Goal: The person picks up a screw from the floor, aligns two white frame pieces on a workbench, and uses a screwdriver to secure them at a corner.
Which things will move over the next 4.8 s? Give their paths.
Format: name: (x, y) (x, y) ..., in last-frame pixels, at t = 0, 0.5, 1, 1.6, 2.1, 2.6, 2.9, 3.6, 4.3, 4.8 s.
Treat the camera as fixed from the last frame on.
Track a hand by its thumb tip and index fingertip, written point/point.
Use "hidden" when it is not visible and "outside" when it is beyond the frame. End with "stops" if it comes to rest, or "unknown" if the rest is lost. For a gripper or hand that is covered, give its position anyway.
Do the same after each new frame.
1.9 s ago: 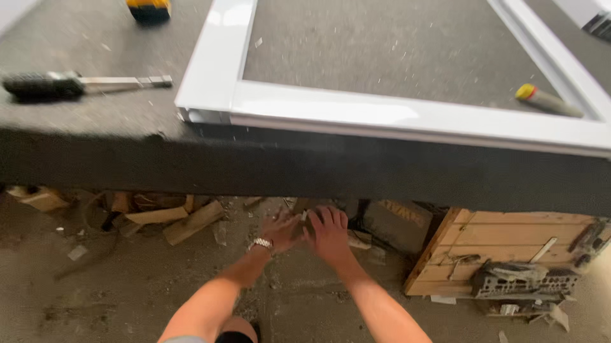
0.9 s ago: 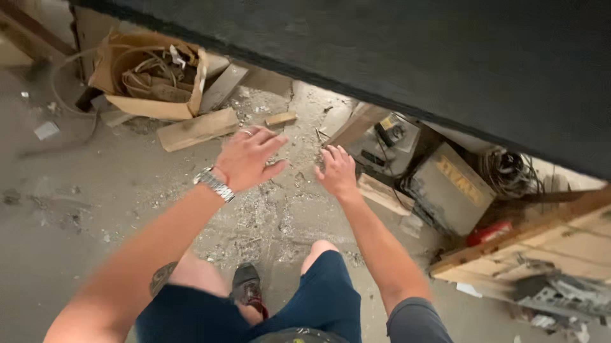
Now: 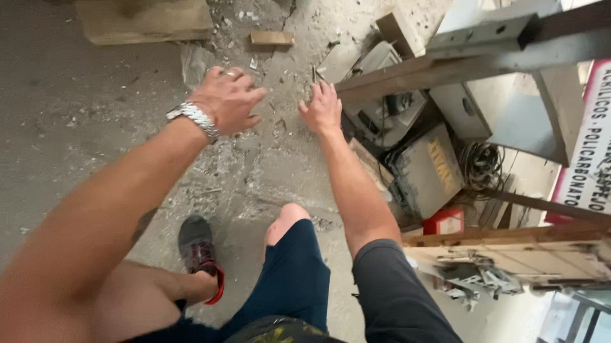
left hand: (257, 121)/(259, 99) (248, 113)/(246, 87) (235, 109)/(230, 85) (265, 113)/(272, 83) (264, 115)/(266, 80) (285, 103)/(283, 82) (297, 119)/(300, 110) (307, 226)/(297, 214) unknown
right hand: (299, 104)/(312, 86) (304, 96)/(317, 84) (299, 95)/(313, 87) (304, 94)/(300, 94) (301, 96)/(307, 93) (306, 93)/(306, 96) (305, 126)/(305, 129) (274, 281)/(286, 294) unknown

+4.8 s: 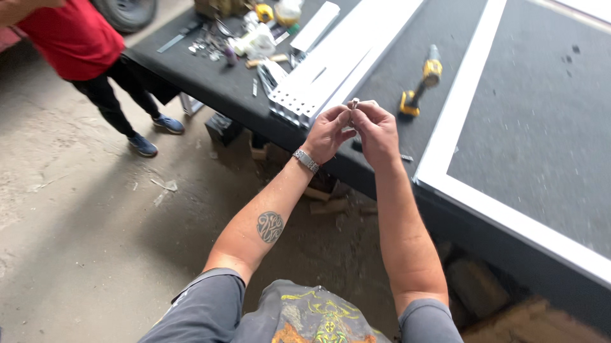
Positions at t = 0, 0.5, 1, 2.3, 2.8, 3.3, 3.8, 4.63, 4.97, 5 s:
long silver screw: (354, 105) (376, 128) (394, 93) (375, 141) (373, 162) (484, 258) outside outside stops
left hand: (350, 112)/(354, 115) (364, 137)/(367, 128) (378, 95)/(380, 102) (326, 142)/(372, 149) (343, 160)/(352, 158) (454, 266)/(453, 264) outside outside stops
right hand: (351, 112)/(349, 109) (371, 129)/(373, 127) (390, 105)/(386, 93) (381, 143)/(378, 135) (381, 159)/(381, 155) (495, 257)/(499, 250) outside outside outside outside

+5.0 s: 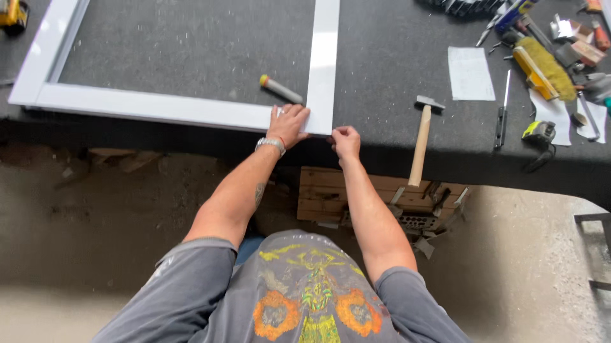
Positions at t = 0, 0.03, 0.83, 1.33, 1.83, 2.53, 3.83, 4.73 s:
left hand: (307, 136)/(310, 111) (307, 136)/(310, 111) (327, 143)/(321, 137) (332, 140)/(329, 136) (327, 139)/(326, 137) (324, 137)/(325, 132) (320, 131)/(315, 131) (312, 135)/(312, 133)

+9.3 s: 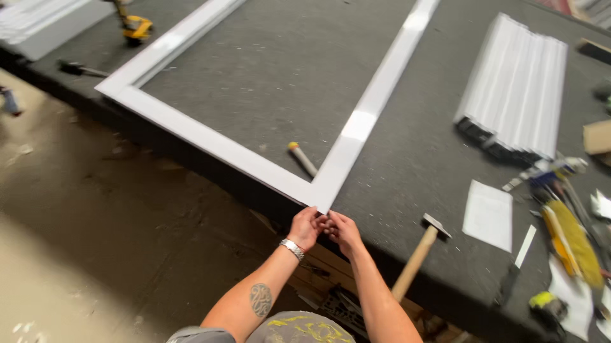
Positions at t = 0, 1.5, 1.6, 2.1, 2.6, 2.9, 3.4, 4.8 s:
screwdriver with thick black handle: (83, 71) (83, 71) (83, 71) (98, 61) (134, 43) (246, 121) (333, 204) (341, 207)
left hand: (318, 208)/(317, 210) (116, 59)/(117, 67) (116, 60)/(117, 68) (114, 63)/(112, 62) (150, 44)/(152, 43) (262, 116)/(262, 116) (338, 176)/(337, 178) (320, 202)/(321, 204)

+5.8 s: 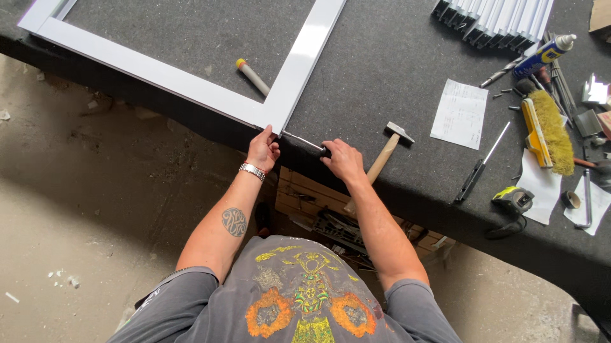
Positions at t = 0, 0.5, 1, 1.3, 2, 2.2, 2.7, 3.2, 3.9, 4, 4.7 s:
left hand: (271, 126)/(272, 132) (272, 125)/(271, 131) (273, 126)/(271, 131) (274, 128)/(272, 132) (273, 132)/(272, 133) (274, 133)/(273, 133) (275, 133)/(273, 133) (275, 136)/(274, 133) (303, 151)/(309, 154) (315, 144)/(320, 147) (320, 135)/(325, 141)
right hand: (324, 161)/(323, 145) (320, 154)/(325, 142) (321, 156)/(328, 142) (320, 152)/(327, 144) (323, 151)/(329, 140) (323, 149)/(333, 141) (335, 153)/(342, 145) (344, 148)/(347, 150) (346, 145)/(348, 151) (345, 148)/(346, 151) (355, 150)/(353, 153)

